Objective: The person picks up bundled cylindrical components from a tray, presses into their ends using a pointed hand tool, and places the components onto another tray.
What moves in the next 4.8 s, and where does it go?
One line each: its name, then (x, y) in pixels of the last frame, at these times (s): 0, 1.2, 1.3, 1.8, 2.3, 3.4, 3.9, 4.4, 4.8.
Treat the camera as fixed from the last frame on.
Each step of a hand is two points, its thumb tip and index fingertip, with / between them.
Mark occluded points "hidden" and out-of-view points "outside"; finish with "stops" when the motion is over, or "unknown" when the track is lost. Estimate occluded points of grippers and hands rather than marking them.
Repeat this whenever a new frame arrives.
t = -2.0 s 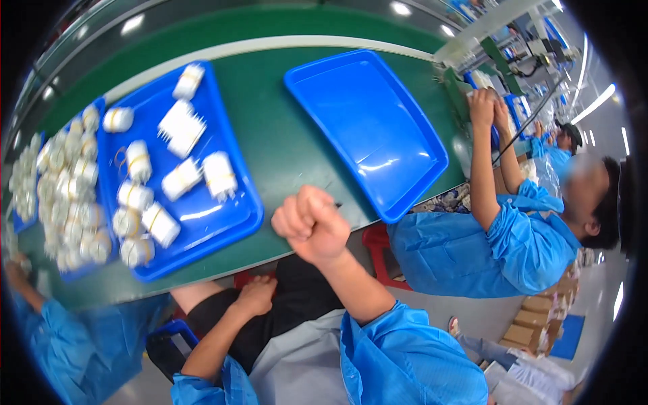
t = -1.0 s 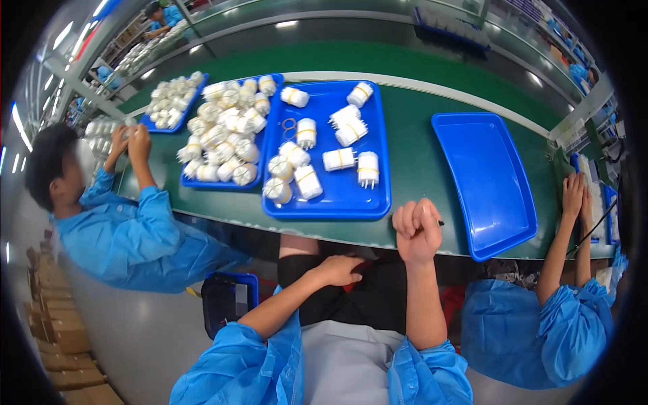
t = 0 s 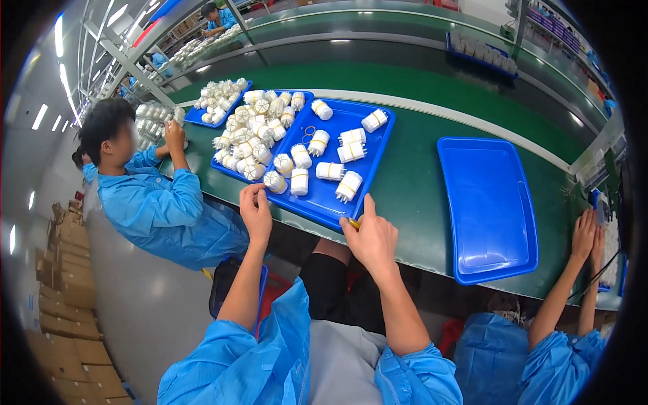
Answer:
yellow-handled pointed tool: (354, 224) (378, 228) (380, 230) (380, 228) (404, 235) (371, 241) (402, 229) stops
white rubber-banded component bundle: (348, 186) (317, 196) (318, 199) (321, 208) (321, 227) (328, 241) (312, 228) stops
left hand: (261, 190)/(261, 186) (314, 203)/(319, 177) (315, 205)/(322, 181) (316, 210)/(333, 191) (343, 243)/(342, 215) (347, 255)/(345, 229) (325, 234)/(343, 219) (341, 252)/(338, 217) (342, 251)/(340, 218)
right hand: (347, 221)/(372, 197) (361, 226)/(376, 204) (362, 226)/(377, 205) (363, 225)/(376, 205) (411, 213)/(398, 231) (406, 213)/(383, 248) (439, 209)/(417, 236) (436, 213)/(414, 238) (436, 214)/(414, 241)

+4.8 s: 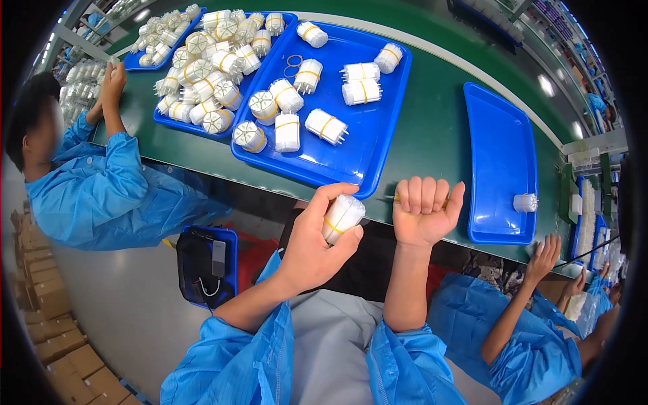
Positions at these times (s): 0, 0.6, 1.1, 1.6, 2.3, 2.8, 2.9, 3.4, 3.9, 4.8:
yellow-handled pointed tool: (421, 200) (409, 230) (428, 209) (424, 200) (422, 204) (420, 205) (420, 205) (421, 205) hidden hidden
white rubber-banded component bundle: (342, 220) (352, 230) (351, 227) (353, 231) (372, 114) stops
white rubber-banded component bundle: (326, 126) (326, 126) (326, 126) (326, 126) (326, 126) (319, 114) (314, 128) (338, 181) (344, 191) (350, 214)
left hand: (360, 233)/(355, 188) (364, 235)/(364, 199) (370, 239)/(372, 203) (355, 237)/(371, 195) (344, 133)/(354, 92) (321, 128)/(328, 83) (321, 126)/(315, 92) (333, 178)/(353, 151) (332, 175)/(363, 160) (340, 195)/(370, 178)
right hand: (465, 183)/(440, 213) (473, 218)/(433, 250) (479, 191)/(451, 223) (467, 184)/(443, 213) (467, 188)/(441, 215) (463, 189)/(438, 214) unknown

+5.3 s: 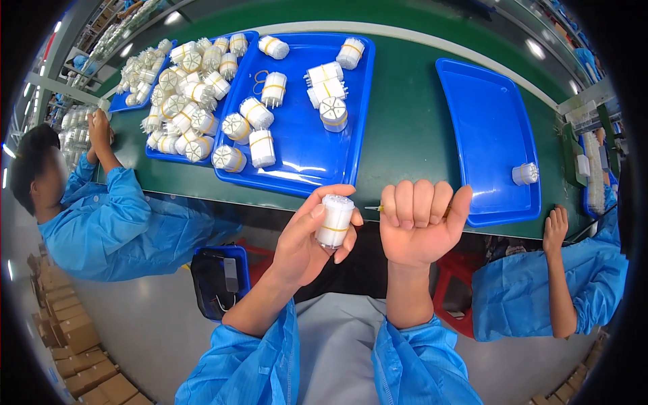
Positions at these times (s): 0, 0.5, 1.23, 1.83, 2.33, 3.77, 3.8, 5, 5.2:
yellow-handled pointed tool: (407, 210) (397, 222) (419, 190) (410, 186) (409, 184) (409, 189) (409, 190) (416, 234) (408, 228)
white rubber-banded component bundle: (333, 221) (341, 225) (333, 225) (312, 128) stops
white rubber-banded component bundle: (237, 128) (237, 128) (237, 128) (237, 128) (236, 127) (316, 195) (317, 197) (356, 235) (355, 230)
left hand: (326, 207)/(349, 184) (355, 236)/(363, 204) (323, 216)/(353, 185) (286, 173)/(280, 135) (241, 132)/(231, 109) (297, 211)/(316, 167) (300, 213)/(317, 168) (375, 249)/(380, 225) (374, 245)/(376, 222)
right hand: (469, 185)/(436, 222) (463, 198)/(424, 238) (466, 166)/(442, 201) (456, 163)/(433, 196) (454, 163)/(431, 195) (452, 165)/(431, 198) (452, 165)/(431, 198) (489, 212)/(446, 249) (478, 195)/(441, 239)

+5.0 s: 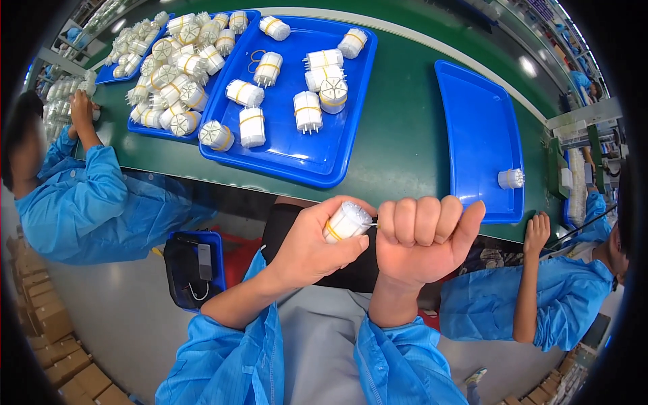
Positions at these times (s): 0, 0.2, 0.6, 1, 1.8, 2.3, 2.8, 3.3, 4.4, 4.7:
yellow-handled pointed tool: (411, 225) (404, 218) (405, 224) (421, 213) (474, 238) (485, 244) (482, 242) (478, 246) (443, 234) (446, 236)
white rubber-banded component bundle: (346, 224) (345, 220) (338, 222) (343, 210) (436, 218) (454, 223) (455, 223) (452, 219) (384, 225) (385, 230)
left hand: (367, 239)/(372, 215) (365, 235)/(367, 212) (358, 239)/(352, 207) (362, 228)/(362, 192) (446, 229)/(448, 197) (461, 233)/(464, 204) (462, 236)/(466, 204) (460, 232)/(462, 200) (405, 253)/(399, 213) (407, 255)/(400, 214)
right hand: (484, 206)/(442, 241) (475, 188)/(437, 230) (479, 205)/(437, 240) (483, 206)/(443, 234) (509, 248)/(482, 259) (513, 253)/(491, 262) (511, 251)/(491, 261) (507, 250)/(486, 264) (495, 233)/(462, 255) (496, 232)/(464, 255)

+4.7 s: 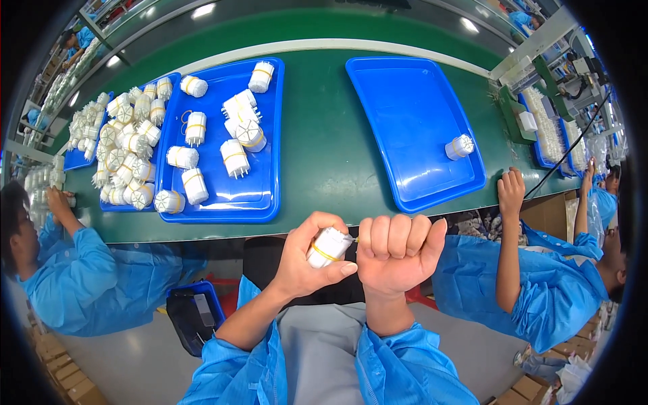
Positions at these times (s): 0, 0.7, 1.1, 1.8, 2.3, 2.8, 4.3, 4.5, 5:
yellow-handled pointed tool: (387, 239) (363, 231) (365, 235) (370, 243) (358, 238) (336, 251) (358, 205) (350, 193) (358, 198)
white rubber-banded component bundle: (328, 248) (313, 251) (315, 261) (316, 266) (311, 263) (295, 246) (217, 198) stops
white rubber-banded component bundle: (169, 201) (169, 201) (169, 201) (169, 201) (169, 201) (169, 201) (169, 201) (159, 201) (181, 214)
left hand: (354, 266)/(341, 229) (334, 279)/(327, 230) (326, 291)/(325, 231) (325, 297)/(318, 242) (322, 295)/(314, 239) (308, 266)/(292, 217) (183, 207)/(167, 181) (167, 209)/(151, 194) (174, 226)/(177, 210)
right hand: (444, 220)/(411, 253) (410, 194)/(392, 234) (410, 194)/(393, 235) (421, 207)/(398, 246) (404, 197)/(388, 240) (305, 253)/(305, 226) (328, 201)/(318, 180) (325, 192)/(314, 173) (336, 193)/(321, 177)

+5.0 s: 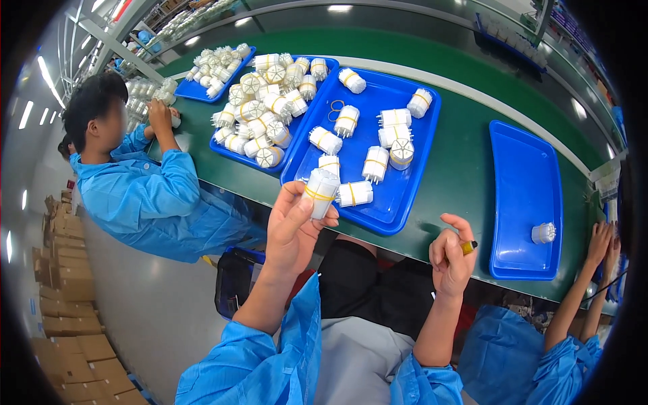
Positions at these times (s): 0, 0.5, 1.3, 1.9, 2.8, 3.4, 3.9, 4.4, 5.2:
yellow-handled pointed tool: (467, 247) (465, 248) (464, 248) (437, 327) (455, 404) (447, 401) (458, 384) (444, 236) (442, 234)
white rubber-banded component bundle: (319, 192) (334, 214) (367, 253) (328, 172) (372, 130) stops
white rubber-banded component bundle: (346, 120) (346, 120) (346, 120) (346, 120) (343, 114) (353, 192) (361, 205) (364, 235) (379, 252)
left hand: (304, 199)/(310, 186) (315, 225)/(349, 199) (362, 250)/(378, 246) (336, 187)/(326, 161) (349, 130)/(340, 104) (350, 213)/(341, 158) (360, 227)/(347, 172) (364, 261)/(365, 204) (375, 252)/(395, 250)
right hand: (453, 236)/(443, 215) (450, 236)/(441, 217) (449, 237)/(438, 219) (428, 344)/(387, 319) outside outside outside (461, 219)/(443, 207) (452, 216)/(437, 208)

